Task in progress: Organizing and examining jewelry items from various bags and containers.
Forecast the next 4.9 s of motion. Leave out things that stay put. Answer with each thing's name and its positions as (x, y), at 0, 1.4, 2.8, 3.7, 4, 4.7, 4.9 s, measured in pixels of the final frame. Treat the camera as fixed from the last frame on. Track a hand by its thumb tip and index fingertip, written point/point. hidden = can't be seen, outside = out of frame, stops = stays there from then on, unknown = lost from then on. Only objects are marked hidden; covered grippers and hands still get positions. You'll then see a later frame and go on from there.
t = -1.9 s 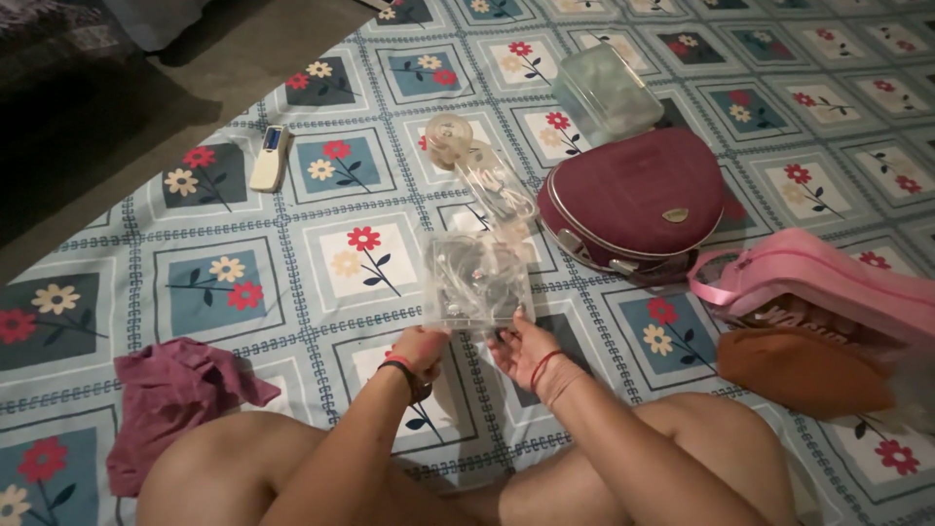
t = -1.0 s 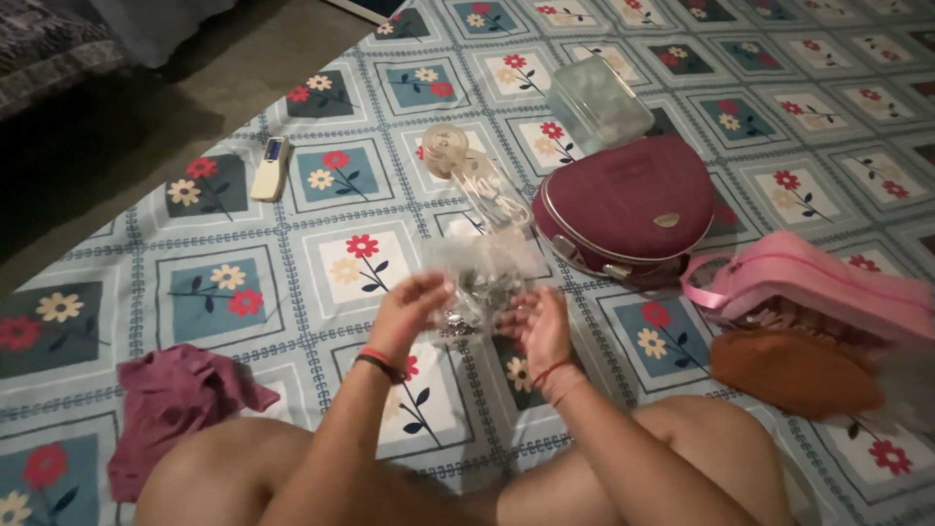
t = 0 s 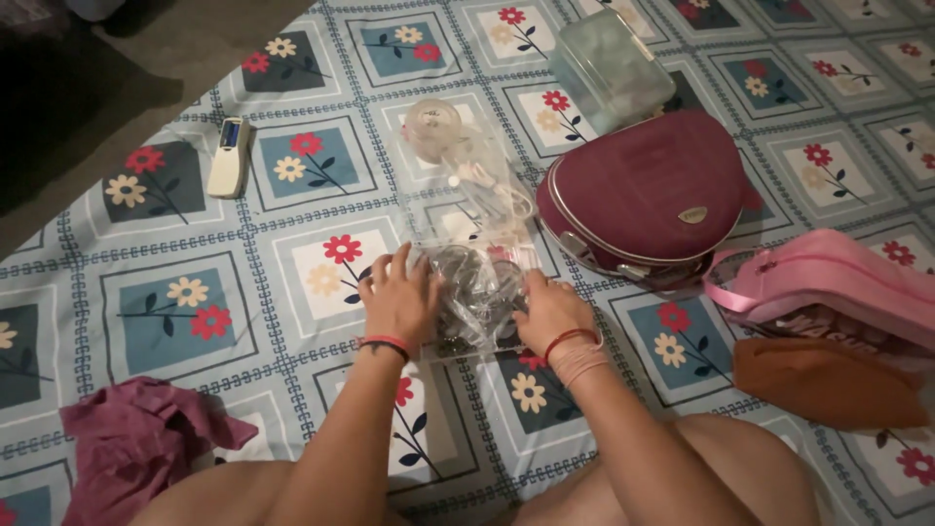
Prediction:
silver bracelet with white shells: hidden (482, 290) (532, 263) (513, 269) (523, 254) (514, 261) (512, 279)
crumpled clear plastic bag: (476, 292) (482, 270) (461, 259) stops
left hand: (439, 278)/(423, 253) (439, 299)/(462, 255) (493, 277)/(500, 267) (475, 271)/(483, 262) (474, 271)/(481, 260) (490, 295)/(506, 278) (511, 299)/(510, 283)
right hand: (517, 316)/(528, 289) (490, 331)/(493, 309) (613, 220)/(542, 242) (583, 221)/(517, 256) (623, 212)/(532, 248) (560, 246)/(525, 246) (521, 279)/(506, 271)

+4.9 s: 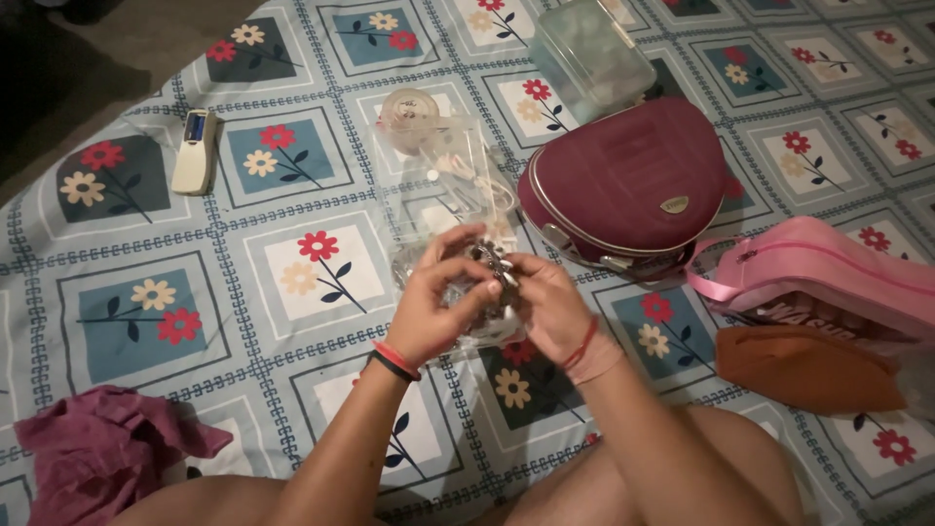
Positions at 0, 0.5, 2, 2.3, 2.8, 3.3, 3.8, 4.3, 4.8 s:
silver bracelet with white shells: (495, 273) (525, 289) (556, 306) (556, 308) (564, 332) (581, 328) (546, 346) stops
bunch of dark metal bangles: (432, 263) (432, 263) (432, 263) (432, 263) (432, 263) (432, 263) (432, 263) (432, 263) (461, 276)
crumpled clear plastic bag: (440, 257) (440, 257) (440, 257) (440, 257) (440, 257) (440, 257) (463, 257) stops
left hand: (495, 295)/(494, 279) (513, 299)/(519, 287) (540, 329)/(545, 331) (540, 330)/(542, 331) (549, 351)/(542, 291) (447, 311)/(464, 304) (462, 302)/(468, 282) (414, 277)/(412, 232) (415, 277)/(421, 238)
right hand: (505, 273)/(490, 265) (522, 256)/(474, 249) (473, 285)/(464, 231) (473, 296)/(456, 242) (462, 278)/(430, 272) (499, 267)/(497, 257) (508, 314)/(490, 284) (487, 287)/(492, 237) (508, 301)/(480, 239)

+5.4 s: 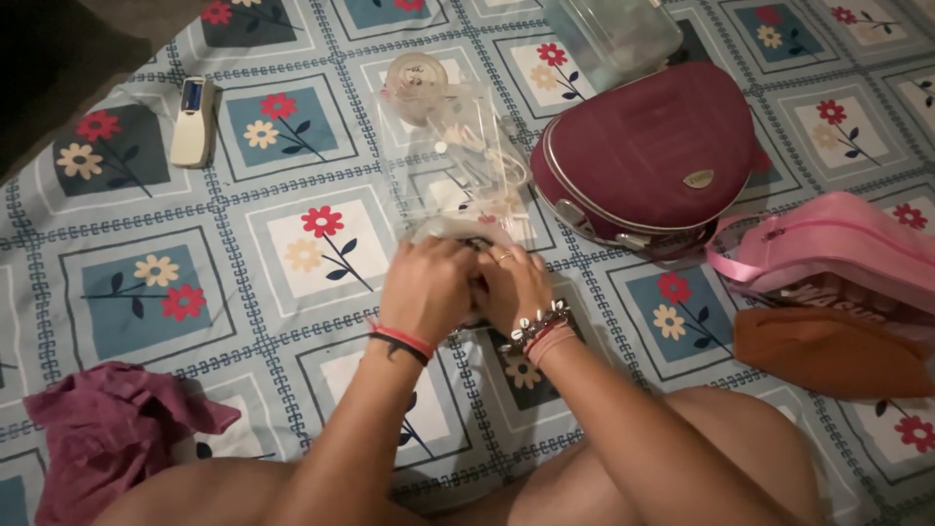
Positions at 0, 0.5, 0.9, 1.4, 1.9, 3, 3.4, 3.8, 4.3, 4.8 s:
silver bracelet with white shells: (538, 323) (548, 320) (602, 300) (582, 309) (569, 311) (584, 301) (601, 288) (574, 305) (621, 282) (622, 285)
bunch of dark metal bangles: (464, 267) (465, 268) (502, 250) (489, 249) (482, 261) (472, 240) (437, 223) (494, 245) (403, 221) (412, 232)
crumpled clear plastic bag: (457, 234) (460, 240) (453, 240) (447, 240) (453, 272) (474, 244) (487, 231) (465, 244) (497, 253) (467, 271)
left hand: (460, 267)/(467, 266) (425, 267)/(440, 255) (459, 268)/(461, 267) (467, 288)/(462, 276) (443, 287)/(441, 279) (469, 261)/(474, 253) (421, 227)/(435, 229) (509, 273)/(533, 266) (349, 176)/(420, 182) (402, 200)/(437, 206)
right hand: (478, 283)/(480, 263) (484, 284)/(486, 241) (527, 230)/(536, 210) (502, 243)/(516, 220) (493, 254)/(520, 234) (499, 253)/(514, 212) (537, 234)/(568, 190) (511, 224)/(530, 208) (552, 239)/(552, 202) (559, 201)/(573, 178)

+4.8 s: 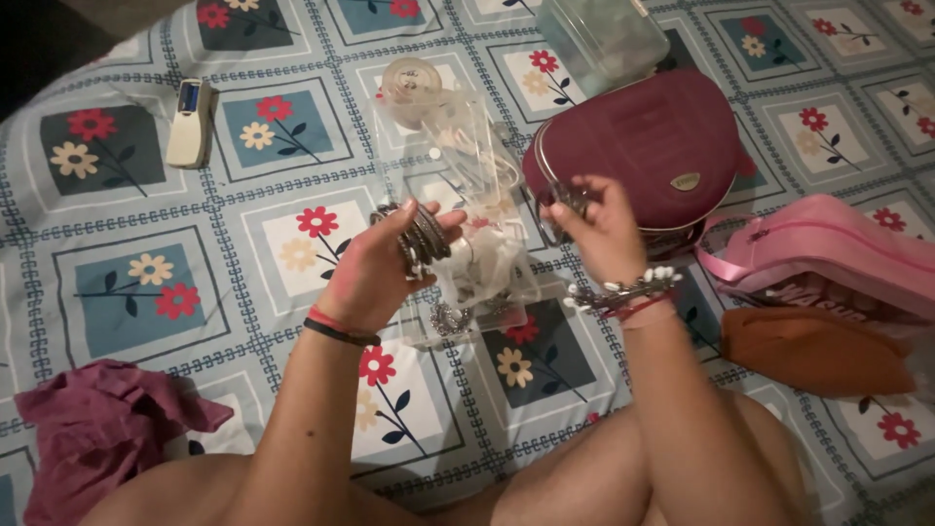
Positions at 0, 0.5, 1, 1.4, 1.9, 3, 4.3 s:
silver bracelet with white shells: (621, 291) (553, 314) (577, 305) (560, 322) (605, 307) (621, 298) (648, 292)
bunch of dark metal bangles: (416, 237) (439, 230) (473, 244) (489, 241) (537, 211) (539, 226) (577, 206)
crumpled clear plastic bag: (485, 267) (485, 267) (485, 267) (475, 270) (467, 273) (454, 239) (504, 241)
left hand: (404, 203)/(438, 210) (427, 232)/(421, 225) (480, 259)/(467, 241) (470, 274)/(482, 266) (448, 270)/(457, 254) (405, 197)/(401, 202) (517, 289)/(524, 240)
right hand: (559, 207)/(574, 183) (492, 256)/(502, 213) (511, 226)/(503, 228) (494, 239)/(485, 253) (531, 228)/(580, 159) (552, 223)/(589, 168) (579, 200)/(594, 165)

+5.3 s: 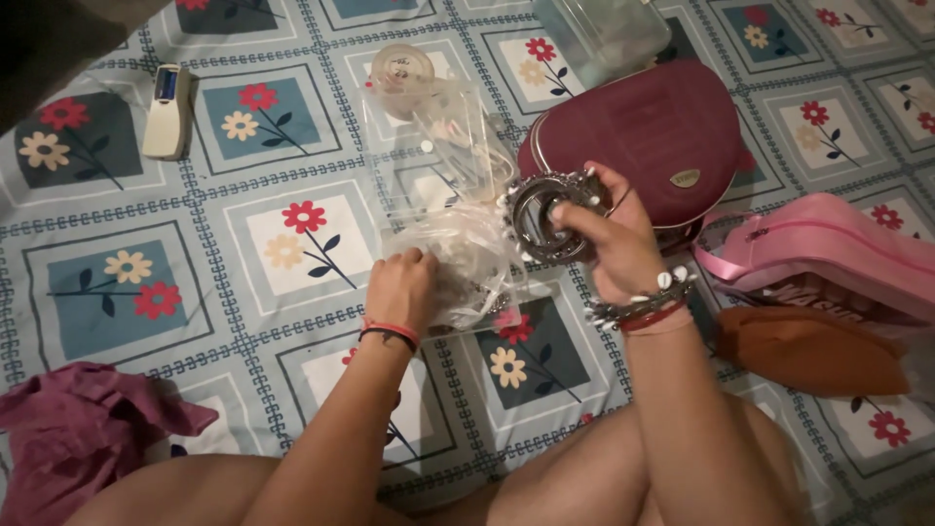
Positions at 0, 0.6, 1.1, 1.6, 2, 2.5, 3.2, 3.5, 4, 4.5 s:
silver bracelet with white shells: (641, 300) (644, 300) (642, 298) (634, 299) (622, 304) (629, 295) (630, 292) (619, 294) (625, 299) (629, 298)
bunch of dark metal bangles: (554, 218) (556, 215) (559, 216) (540, 221) (530, 231) (537, 215) (541, 217) (531, 225) stops
crumpled clear plastic bag: (459, 263) (466, 265) (469, 262) (459, 259) (459, 263) (355, 176) (416, 208) (423, 209) (443, 248) (439, 239)
left hand: (425, 278)/(431, 273) (428, 243)/(432, 234) (433, 244)/(451, 226) (443, 268)/(440, 266) (446, 261)/(438, 262) (317, 199)/(336, 224) (370, 220)/(404, 213) (386, 205)/(425, 199) (404, 226)/(383, 254) (404, 211)/(396, 247)
right hand: (563, 212)/(584, 167) (569, 207)/(578, 164) (564, 208)/(573, 168) (558, 213)/(560, 176) (542, 221)/(548, 184) (554, 206)/(551, 179) (555, 207)/(556, 179) (543, 214)/(546, 184) (546, 216)/(548, 189) (554, 214)/(551, 188)

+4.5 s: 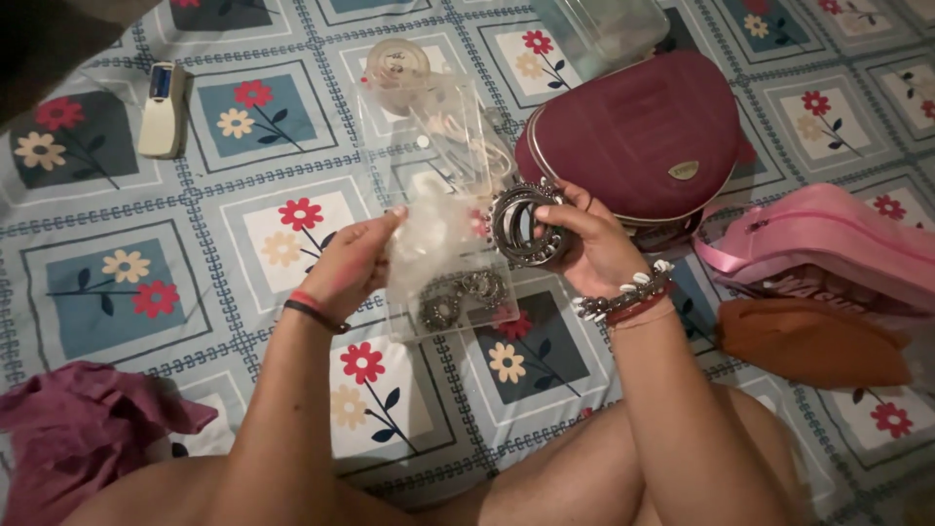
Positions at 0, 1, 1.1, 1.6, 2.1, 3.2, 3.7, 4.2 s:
silver bracelet with white shells: (624, 294) (605, 296) (603, 295) (558, 311) (551, 313) (562, 306) (557, 312) (547, 350)
bunch of dark metal bangles: (530, 224) (508, 232) (506, 230) (477, 258) (472, 253) (468, 261) (439, 277) (439, 277)
crumpled clear plastic bag: (430, 238) (357, 156) (336, 166) (300, 172) (246, 42) hidden hidden hidden
left hand: (395, 210)/(388, 246) (309, 177)/(323, 203) (290, 185)/(298, 206) (249, 203)/(242, 218) (422, 263)/(432, 238) (455, 298)/(451, 228) (539, 381)/(568, 245) (540, 405)/(585, 329)
right hand: (546, 211)/(544, 184) (525, 218)/(517, 194) (528, 213)/(520, 205) (474, 261)/(487, 217) (467, 266)/(479, 214) (482, 261)/(494, 223) (475, 288)/(490, 250) (475, 335)/(457, 301)

